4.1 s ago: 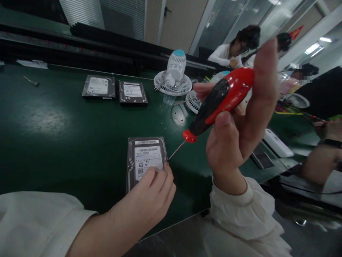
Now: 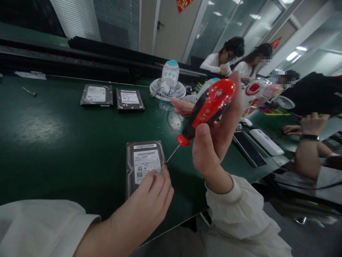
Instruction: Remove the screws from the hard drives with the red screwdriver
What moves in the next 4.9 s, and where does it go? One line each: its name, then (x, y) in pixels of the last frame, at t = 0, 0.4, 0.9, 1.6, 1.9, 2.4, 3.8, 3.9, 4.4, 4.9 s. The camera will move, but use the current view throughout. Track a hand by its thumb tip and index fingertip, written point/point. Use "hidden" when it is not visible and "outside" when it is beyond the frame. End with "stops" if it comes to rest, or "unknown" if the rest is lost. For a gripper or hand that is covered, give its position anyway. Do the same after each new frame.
left hand: (165, 195)/(168, 180) (166, 197)/(168, 179) (166, 198)/(168, 178) (166, 198)/(169, 179) (167, 198)/(168, 178) (167, 198)/(169, 178) (174, 193)/(169, 179) (174, 194)/(169, 179) (173, 193)/(170, 179) (173, 196)/(170, 179)
right hand: (194, 134)/(231, 80) (191, 128)/(242, 88) (192, 128)/(235, 86) (192, 131)/(242, 80) (187, 128)/(236, 80) (183, 129)/(232, 82) (193, 127)/(217, 86) (190, 129)/(216, 88) (185, 132)/(211, 94) (191, 133)/(209, 101)

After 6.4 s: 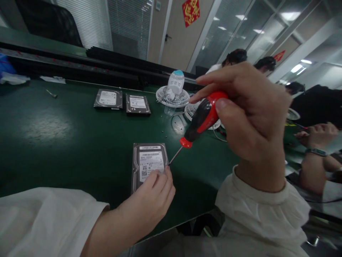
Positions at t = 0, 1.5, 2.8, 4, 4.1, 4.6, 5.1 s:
red and black screwdriver: (199, 123) (203, 126) (205, 129) (202, 125) (201, 125) (204, 127) (199, 122)
right hand: (212, 103)/(196, 90) (198, 116)/(202, 112) (208, 122)/(197, 93) (204, 111)/(200, 93) (209, 107)/(201, 92) (209, 109)/(199, 89) (198, 120)/(220, 90)

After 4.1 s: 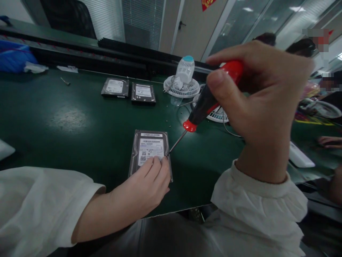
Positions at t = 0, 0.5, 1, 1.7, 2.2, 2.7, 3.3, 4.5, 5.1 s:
red and black screwdriver: (203, 104) (205, 103) (198, 97) (199, 105) (202, 103) (202, 102) (202, 101) (204, 104) (205, 103)
right hand: (212, 77)/(205, 64) (211, 81)/(201, 56) (197, 93)/(225, 53) (194, 103)/(246, 44) (191, 103)/(238, 49) unknown

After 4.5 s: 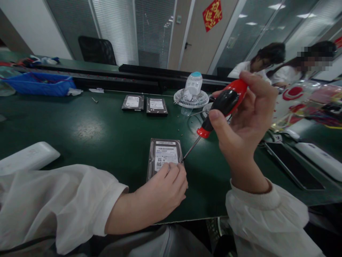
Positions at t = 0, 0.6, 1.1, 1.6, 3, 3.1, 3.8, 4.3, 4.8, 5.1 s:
right hand: (207, 119)/(243, 74) (221, 114)/(241, 76) (209, 116)/(237, 77) (211, 115)/(242, 80) (211, 119)/(245, 78) (209, 119)/(245, 78) (213, 122)/(244, 80) (213, 122)/(245, 81) (201, 124)/(250, 83) (202, 127)/(251, 79)

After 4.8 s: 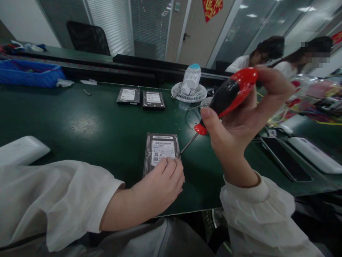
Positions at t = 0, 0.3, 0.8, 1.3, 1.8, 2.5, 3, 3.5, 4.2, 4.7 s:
right hand: (199, 116)/(255, 69) (201, 119)/(257, 64) (204, 119)/(251, 66) (207, 116)/(247, 60) (205, 115)/(242, 65) (214, 112)/(245, 67) (207, 113)/(242, 69) (209, 111)/(229, 80) (208, 113)/(234, 85) (205, 111)/(228, 82)

